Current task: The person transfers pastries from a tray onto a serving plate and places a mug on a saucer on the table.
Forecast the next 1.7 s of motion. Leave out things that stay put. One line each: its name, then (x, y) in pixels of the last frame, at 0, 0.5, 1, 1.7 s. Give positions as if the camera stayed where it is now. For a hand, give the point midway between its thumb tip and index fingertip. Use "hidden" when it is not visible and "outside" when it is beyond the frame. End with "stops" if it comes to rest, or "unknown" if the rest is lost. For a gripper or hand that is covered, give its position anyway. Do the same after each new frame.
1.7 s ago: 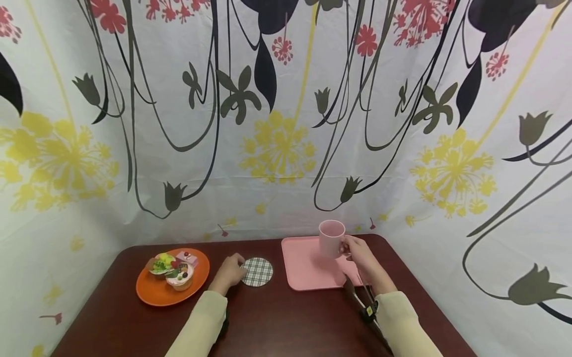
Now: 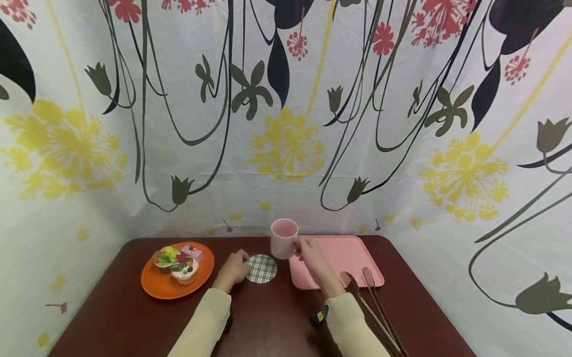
pink mug: (284, 239) (272, 247) (267, 256) (262, 258)
right hand: (300, 244) (288, 254) (282, 262) (276, 266)

